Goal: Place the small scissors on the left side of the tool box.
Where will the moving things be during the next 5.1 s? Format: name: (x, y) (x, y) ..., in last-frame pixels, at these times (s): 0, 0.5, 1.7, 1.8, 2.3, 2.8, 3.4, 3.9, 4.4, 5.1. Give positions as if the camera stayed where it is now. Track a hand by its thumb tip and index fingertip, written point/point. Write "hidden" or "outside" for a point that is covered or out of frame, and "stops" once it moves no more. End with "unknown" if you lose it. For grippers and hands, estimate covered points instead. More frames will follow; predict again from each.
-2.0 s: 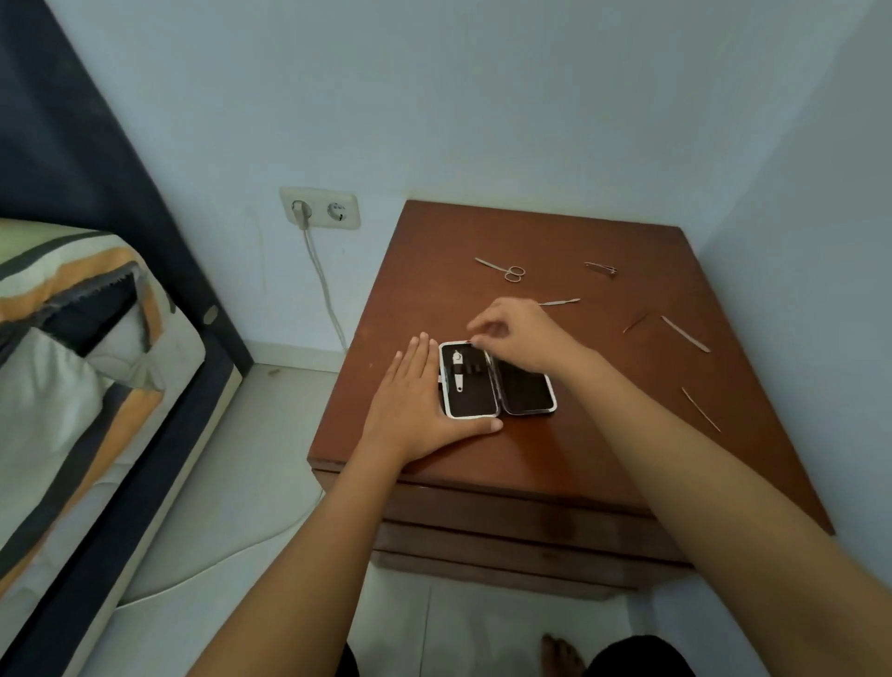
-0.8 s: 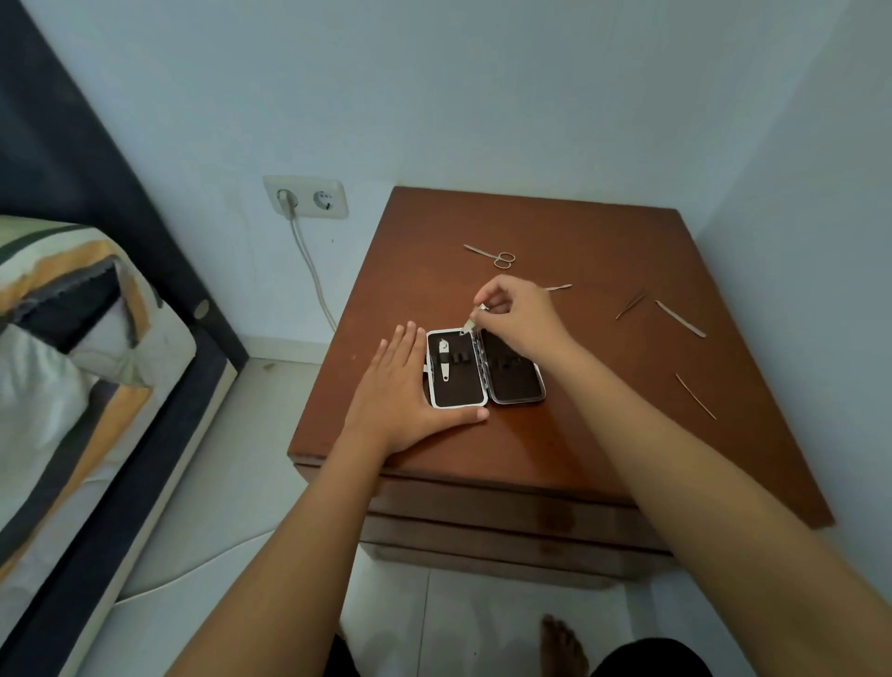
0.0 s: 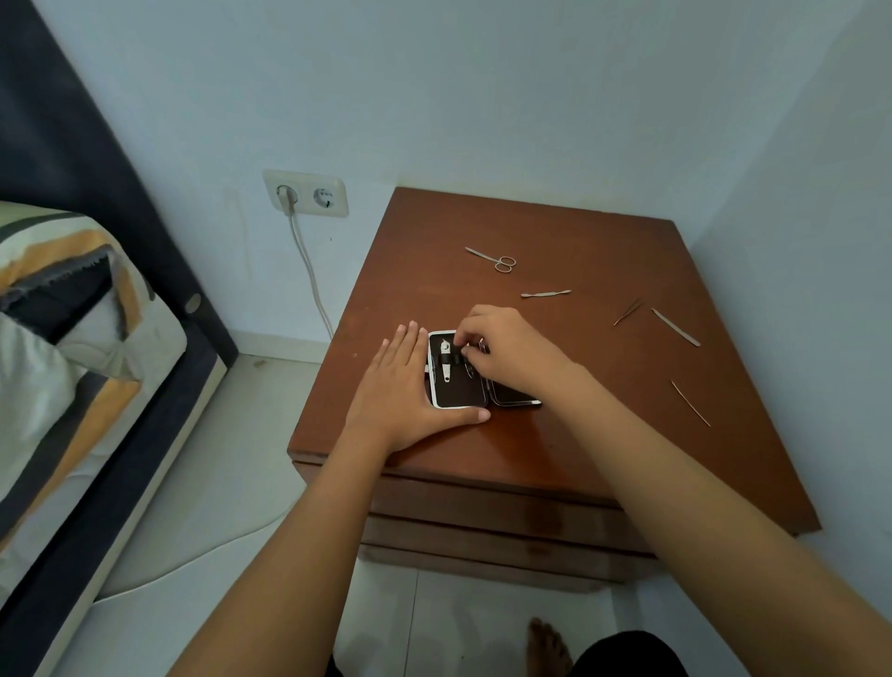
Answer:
checkered manicure case: (482, 370) (485, 369) (485, 364) (486, 365) (487, 364) (485, 368) (497, 385) stops
small silver scissors: (493, 260) (493, 260) (486, 262) (483, 265) (467, 270) (470, 318) (494, 423) (496, 424) (483, 412) (472, 404)
left hand: (488, 413)/(426, 318) (484, 411)/(433, 319) (487, 405)/(435, 315) (486, 405)/(435, 315) (486, 406)/(435, 316) (484, 407)/(434, 323) (473, 431)/(437, 353) stops
right hand: (470, 346)/(458, 349) (475, 323)/(473, 321) (498, 263)/(498, 268) (502, 265)/(495, 271) (490, 271)/(486, 274) (493, 326)/(488, 337) (515, 430)/(516, 426) (514, 427)/(513, 428) (495, 419)/(496, 410) (495, 428)/(483, 404)

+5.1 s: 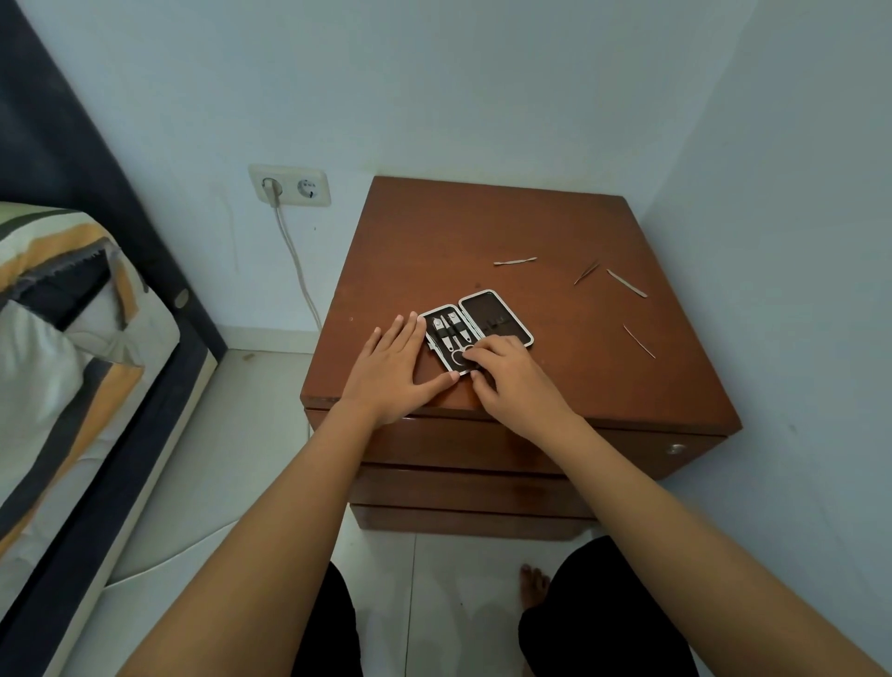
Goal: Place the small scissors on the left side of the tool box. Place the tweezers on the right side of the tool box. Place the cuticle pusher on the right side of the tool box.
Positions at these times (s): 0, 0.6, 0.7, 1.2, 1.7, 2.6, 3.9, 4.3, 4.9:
metal tweezers: (587, 272) (570, 278) (567, 279) (553, 284) (489, 278) (481, 296) (491, 327) stops
metal cuticle pusher: (514, 261) (514, 261) (514, 261) (514, 261) (514, 261) (514, 261) (526, 258) (541, 298) (540, 328)
right hand: (476, 366)/(465, 349) (581, 278)/(583, 268) (578, 273)/(583, 264) (571, 295)/(560, 285) (491, 285)/(486, 250) (485, 309)/(469, 270) (493, 276)/(491, 255) (542, 323)/(538, 322) (555, 328)/(556, 336)

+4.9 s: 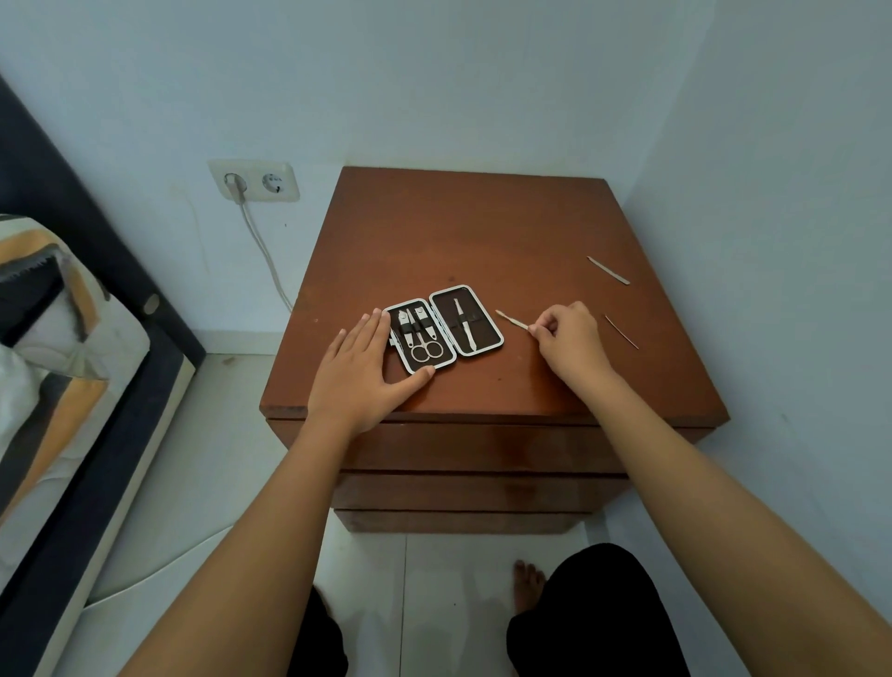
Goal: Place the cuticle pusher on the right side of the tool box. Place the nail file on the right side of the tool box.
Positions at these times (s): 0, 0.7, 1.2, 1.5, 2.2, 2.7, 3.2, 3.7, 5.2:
metal cuticle pusher: (517, 322) (523, 322) (525, 329) (521, 323) (488, 329) (475, 316) stops
flat metal nail file: (609, 271) (609, 271) (609, 271) (609, 271) (609, 271) (609, 271) (609, 271) (568, 266) (484, 334)
right hand: (534, 321)/(535, 330) (536, 324)/(539, 333) (540, 328)/(544, 333) (537, 326)/(536, 334) (512, 333)/(504, 329) (487, 340)/(486, 313) (515, 314)/(507, 306) (542, 287)/(562, 270) (497, 338)/(493, 338)

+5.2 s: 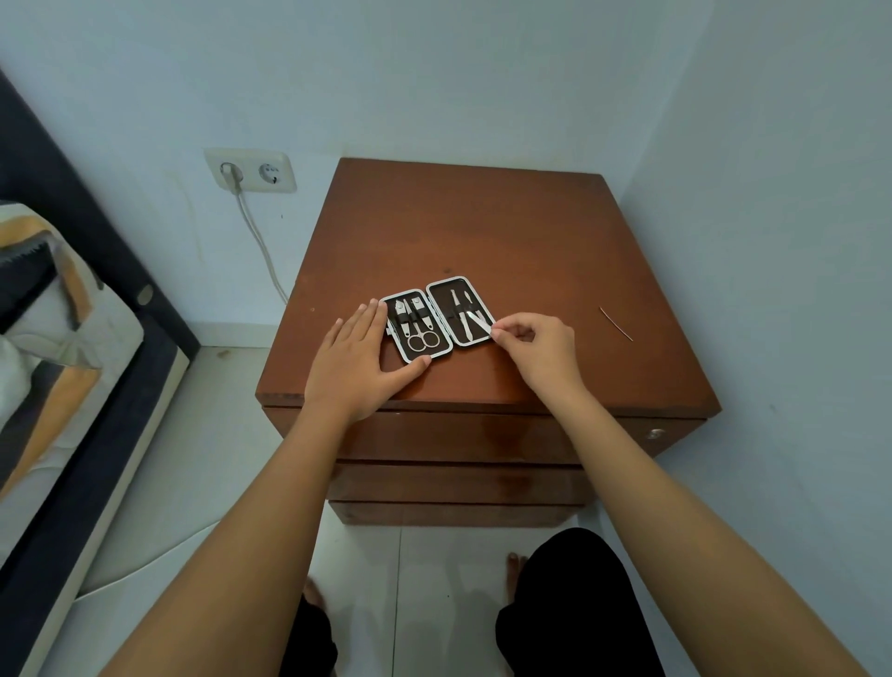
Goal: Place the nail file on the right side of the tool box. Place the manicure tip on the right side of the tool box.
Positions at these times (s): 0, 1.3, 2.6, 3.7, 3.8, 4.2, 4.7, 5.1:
flat metal nail file: (481, 324) (451, 318) stops
thin metal manicure tip: (616, 324) (616, 324) (571, 316) (473, 317) (472, 316) (465, 311) (465, 309) (470, 304)
right hand: (493, 328)/(490, 328) (533, 324)/(530, 304) (589, 322)/(581, 331) (486, 327)/(478, 318) (486, 327)/(477, 316) (477, 329)/(472, 306) (471, 332)/(474, 310) (497, 320)/(496, 318)

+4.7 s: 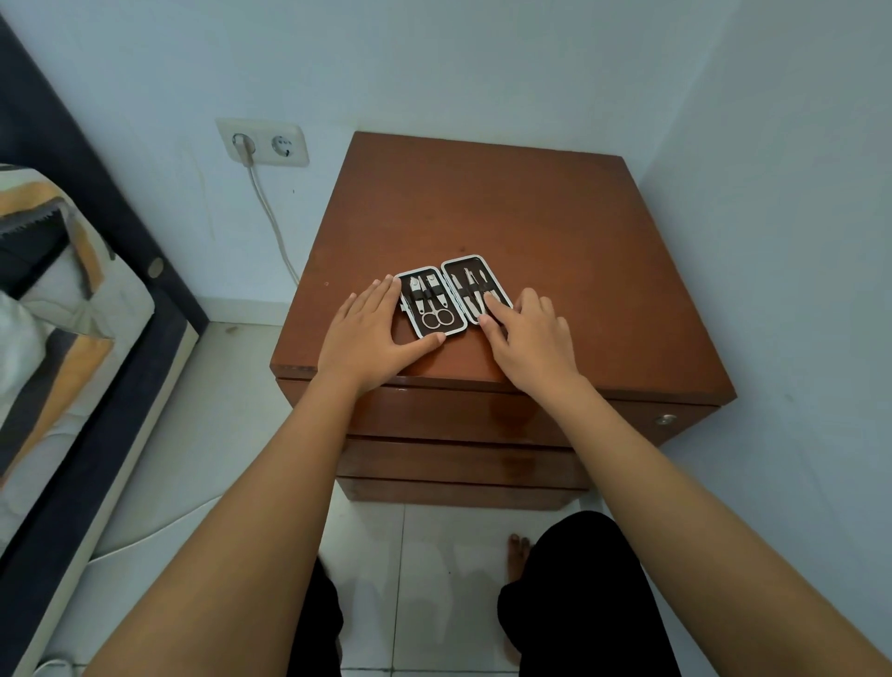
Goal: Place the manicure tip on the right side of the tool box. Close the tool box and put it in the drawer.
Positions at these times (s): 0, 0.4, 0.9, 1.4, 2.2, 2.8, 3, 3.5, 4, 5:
checkered manicure case: (453, 297) (454, 296) (469, 297) (473, 313) (476, 314) (476, 314) (476, 314) (476, 314) (476, 314) (482, 428)
wooden drawer with lock: (492, 417) (492, 417) (492, 417) (492, 417) (492, 417) (493, 435) (494, 465) (502, 538) (496, 524) (496, 524)
left hand: (440, 332)/(397, 270) (442, 331)/(399, 268) (449, 333)/(415, 282) (461, 325)/(426, 293) (323, 320)/(295, 305) (282, 385)/(282, 383) (269, 433)/(270, 425) (218, 596)/(219, 572) (335, 383)/(310, 355) (404, 312)/(370, 273)
right hand: (486, 311)/(489, 289) (513, 299)/(511, 299) (535, 272)/(526, 279) (520, 313)/(507, 305) (673, 355)/(680, 339) (720, 425)/(722, 417) (745, 474)/(743, 464) (824, 642)/(812, 616) (649, 433)/(662, 392) (454, 463)/(460, 386)

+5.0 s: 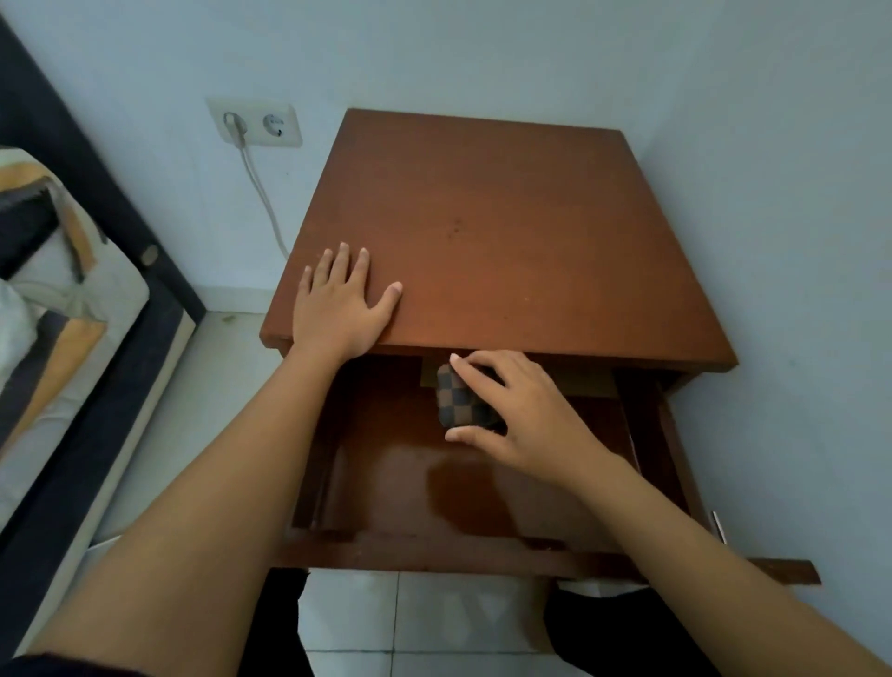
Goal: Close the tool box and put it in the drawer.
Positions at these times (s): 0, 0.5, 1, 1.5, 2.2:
checkered manicure case: (477, 396) (474, 446) (493, 481) (493, 481) hidden
wooden drawer with lock: (495, 496) (495, 496) (495, 496) (493, 494) (486, 410)
left hand: (397, 282)/(362, 245) (394, 284)/(361, 247) (430, 451)/(396, 394) (459, 558)/(461, 515) (457, 409)/(450, 373)
right hand: (448, 430)/(453, 354) (454, 472)/(453, 414) (487, 501)/(491, 448) (552, 563)/(532, 534) (535, 406)/(530, 387)

